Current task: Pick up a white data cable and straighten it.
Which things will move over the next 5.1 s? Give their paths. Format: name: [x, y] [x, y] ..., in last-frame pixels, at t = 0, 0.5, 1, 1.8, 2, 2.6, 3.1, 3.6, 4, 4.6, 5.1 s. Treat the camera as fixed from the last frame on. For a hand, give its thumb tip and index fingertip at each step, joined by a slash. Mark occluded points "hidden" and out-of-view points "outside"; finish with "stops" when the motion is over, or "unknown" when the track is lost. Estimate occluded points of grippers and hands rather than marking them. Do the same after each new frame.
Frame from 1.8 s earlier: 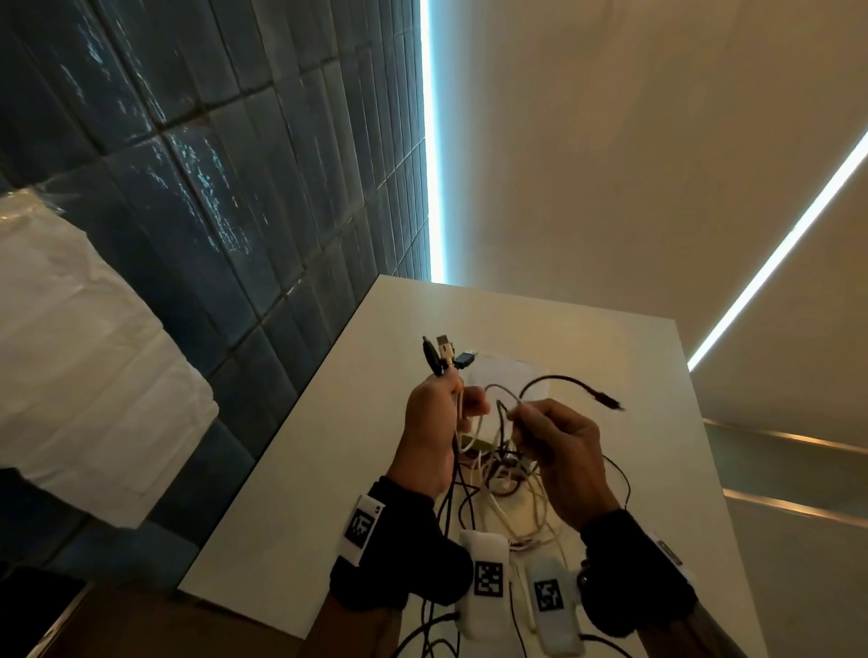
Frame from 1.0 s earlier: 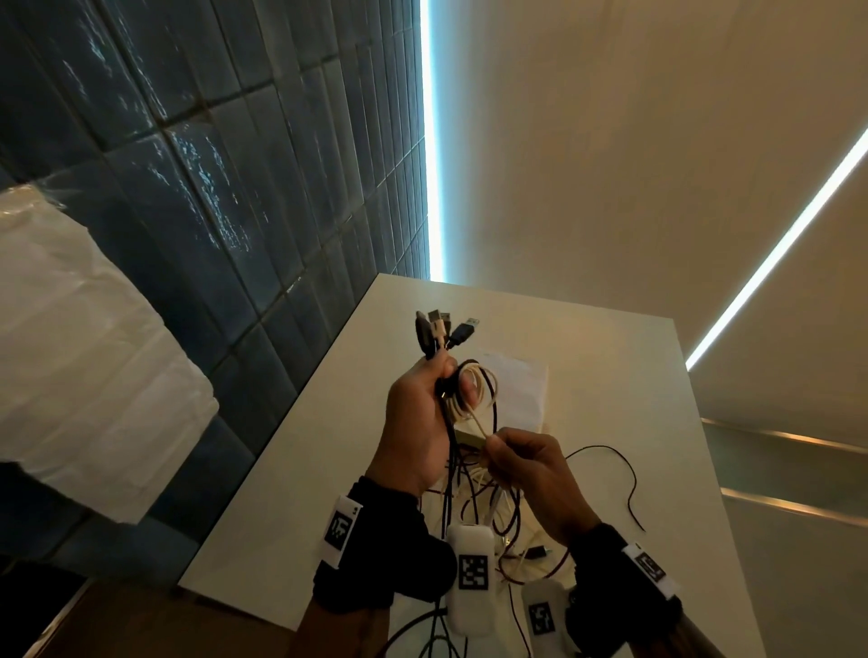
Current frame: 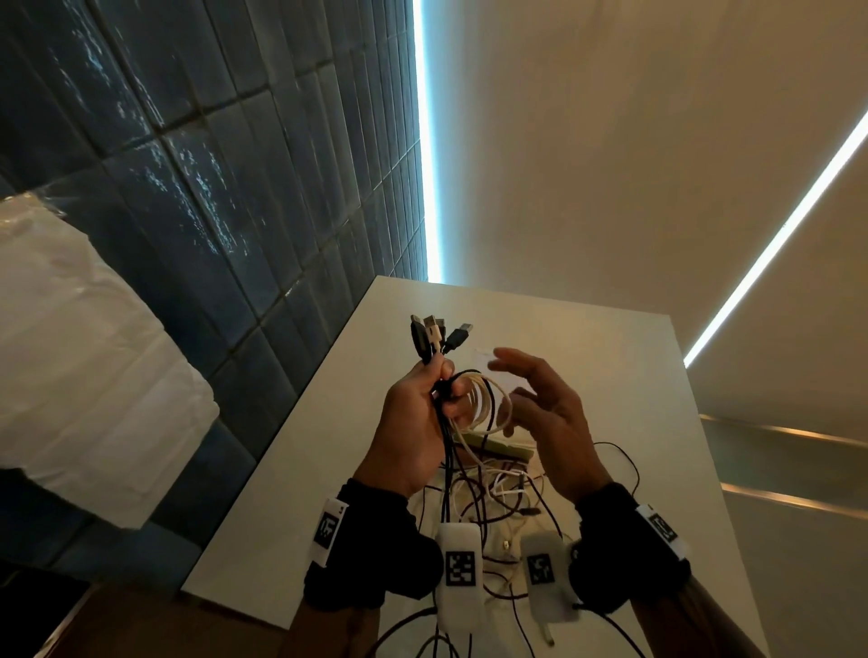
bunch of black and white cables: [441, 387] [456, 387] [426, 379] [386, 384] [408, 397] [430, 379] [398, 367] [414, 393] [424, 391] [402, 377] [388, 387]
white data cable: [480, 404] [503, 414] [470, 386] [429, 397] [443, 409] [475, 378] [445, 374] [449, 401] [459, 395] [448, 381] [425, 395]
thin black cable: [486, 482] [522, 432] [544, 538] stops
left hand: [436, 355]/[447, 376] [456, 366]/[471, 382] [419, 346]/[431, 363] [385, 347]/[393, 365] [407, 377]/[415, 380] [425, 343]/[435, 360] [390, 333]/[403, 352] [411, 369]/[425, 381] [422, 361]/[435, 377] [397, 343]/[407, 363] [384, 357]/[392, 373]
right hand: [500, 398]/[493, 362] [527, 372]/[519, 379] [488, 432]/[478, 421] [495, 438]/[494, 458] [499, 398]/[498, 412] [483, 428]/[499, 458] [487, 454]/[488, 476] [495, 394]/[492, 402] [460, 431]/[458, 440] [487, 448]/[480, 467] [519, 413]/[510, 425]

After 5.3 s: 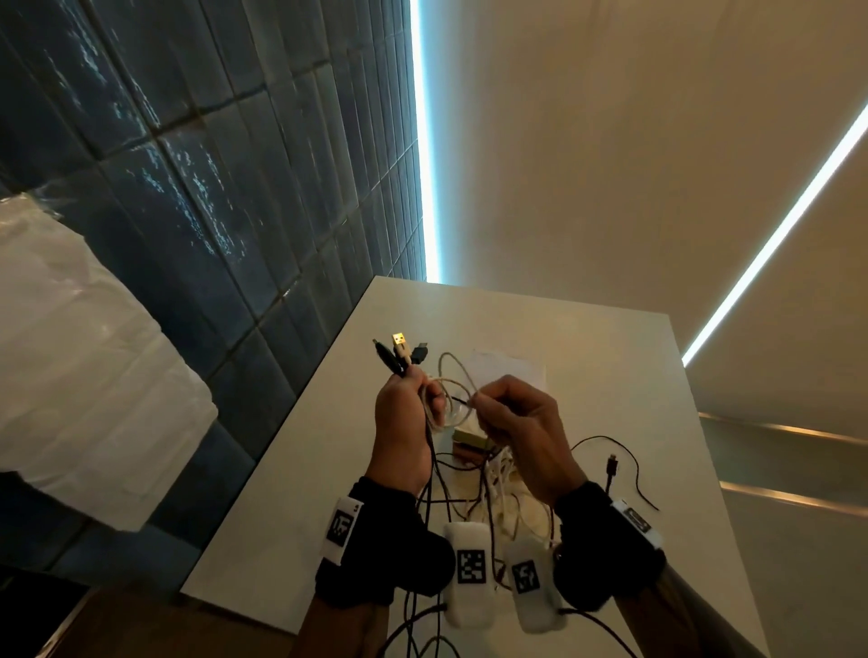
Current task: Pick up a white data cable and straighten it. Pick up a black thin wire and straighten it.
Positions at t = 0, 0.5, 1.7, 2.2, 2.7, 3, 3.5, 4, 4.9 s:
bunch of black and white cables: [416, 391] [422, 376] [429, 388] [374, 365] [450, 382] [482, 387] hidden hidden [418, 382]
white data cable: [450, 396] [462, 379] [471, 405] [416, 395] [484, 392] [516, 400] hidden hidden [548, 433]
left hand: [417, 368]/[430, 378] [417, 346]/[425, 365] [433, 362]/[440, 375] [377, 347]/[395, 363] [447, 352]/[456, 373] [480, 356]/[490, 378] unknown
right hand: [479, 400]/[478, 411] [472, 441]/[471, 461] [474, 428]/[481, 449] unknown

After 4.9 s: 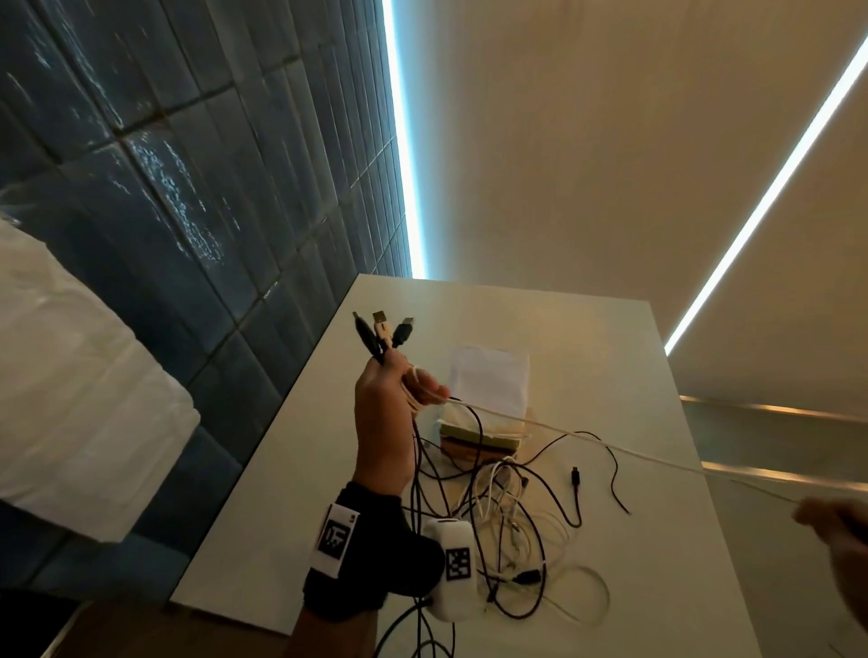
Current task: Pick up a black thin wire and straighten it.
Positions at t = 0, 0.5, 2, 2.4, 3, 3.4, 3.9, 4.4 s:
bunch of black and white cables: [397, 377] [437, 376] [507, 361] [401, 381] [425, 372] [410, 380] [424, 378] [471, 384]
white data cable: [529, 422] [489, 433] [538, 398] [484, 457] [477, 453] [448, 462] [457, 456] hidden
thin black cable: [532, 526] [532, 526] [532, 526] [532, 526] [532, 526] [532, 526] [527, 515] [521, 442]
left hand: [392, 352]/[416, 363] [435, 348]/[444, 371] [496, 316]/[527, 323] [356, 304]/[370, 323] [415, 318]/[426, 343] [394, 331]/[410, 357] [415, 335]/[431, 361] [504, 371]/[503, 382]
right hand: [840, 508]/[812, 515] [668, 504]/[669, 517] [532, 455]/[533, 485] unknown

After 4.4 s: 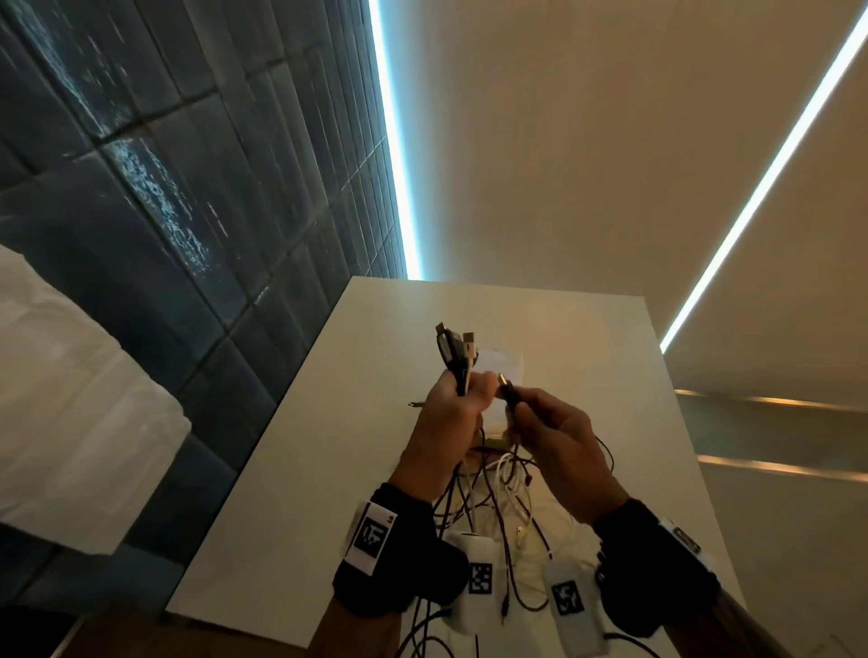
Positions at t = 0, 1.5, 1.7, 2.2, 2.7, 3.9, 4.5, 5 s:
bunch of black and white cables: [460, 387] [395, 359] [369, 352] [412, 381] [412, 363] [397, 376] [382, 368] [394, 381]
thin black cable: [499, 448] [448, 435] [453, 444] [458, 363] [448, 427] [410, 407] [421, 420] [427, 400]
left hand: [492, 373]/[492, 384] [389, 329]/[409, 358] [359, 318]/[383, 345] [404, 351]/[422, 370] [402, 328]/[420, 355] [385, 343]/[399, 363] [369, 330]/[388, 355] [388, 350]/[402, 373]
right hand: [519, 407]/[497, 393] [467, 445]/[467, 464] [479, 463]/[483, 485] [479, 387]/[478, 401] [460, 434]/[461, 463] [436, 427]/[437, 452] [469, 454]/[469, 479] [477, 403]/[473, 416]

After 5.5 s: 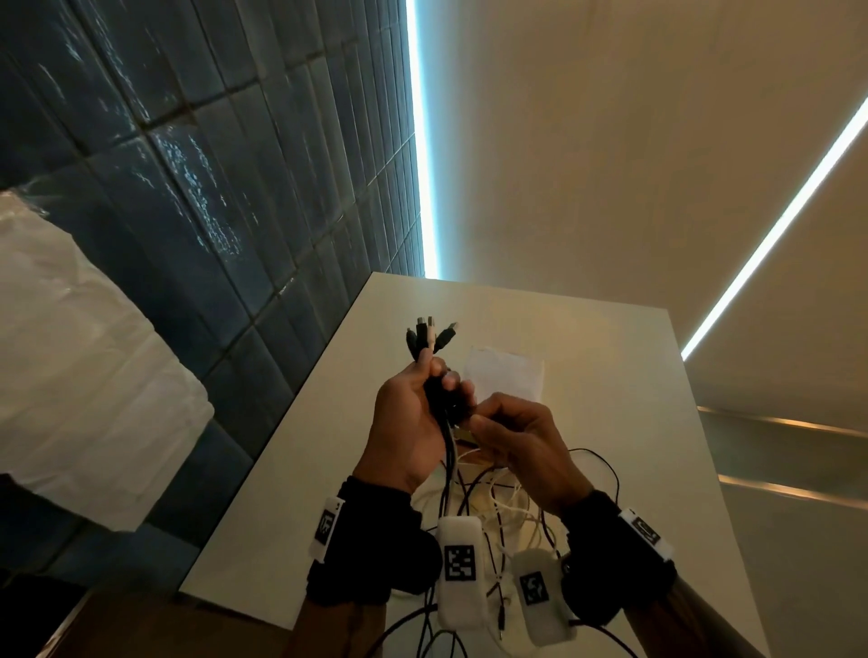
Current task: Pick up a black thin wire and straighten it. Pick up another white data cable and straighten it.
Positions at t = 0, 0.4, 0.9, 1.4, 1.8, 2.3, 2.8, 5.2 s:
bunch of black and white cables: [434, 387] [428, 382] [406, 371] [452, 396] [445, 386] hidden hidden [426, 349]
thin black cable: [457, 408] [468, 426] [458, 432] [473, 403] [487, 432] hidden hidden [531, 502]
left hand: [426, 352]/[443, 375] [422, 348]/[436, 374] [403, 332]/[416, 360] [443, 364]/[457, 383] [440, 361]/[460, 382] unknown
right hand: [470, 416]/[470, 429] [484, 440]/[489, 469] [521, 449]/[518, 467] [488, 418]/[486, 427] [570, 480]/[586, 512] unknown

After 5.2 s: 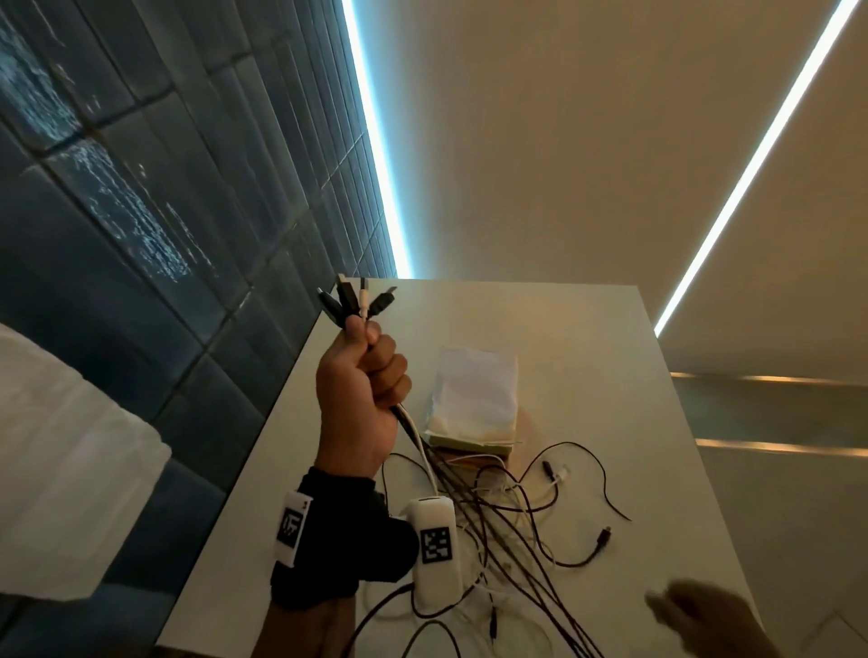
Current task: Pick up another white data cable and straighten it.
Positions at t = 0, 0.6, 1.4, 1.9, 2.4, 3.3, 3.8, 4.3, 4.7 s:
bunch of black and white cables: [378, 369] [409, 371] [444, 387] [433, 389] [394, 385] [393, 401] [358, 399] [392, 402] [406, 398]
thin black cable: [502, 522] [488, 511] hidden hidden hidden hidden hidden hidden hidden
white data cable: [502, 516] [519, 490] [475, 421] [458, 455] [452, 473] [432, 467] [425, 473] [444, 376] [433, 445]
left hand: [357, 319]/[374, 343] [398, 328]/[415, 350] [452, 356]/[472, 381] [426, 347]/[443, 384] [381, 344]/[405, 380] [374, 351]/[395, 385] [355, 352]/[368, 391] [381, 360]/[403, 385] [387, 347]/[410, 379]
right hand: [653, 583]/[677, 616] [548, 490]/[551, 503] [486, 421]/[483, 446] [470, 442]/[474, 471] [490, 483]/[491, 505] [455, 470]/[459, 493] [480, 485]/[483, 504] [487, 392]/[484, 406] [461, 459]/[468, 476]

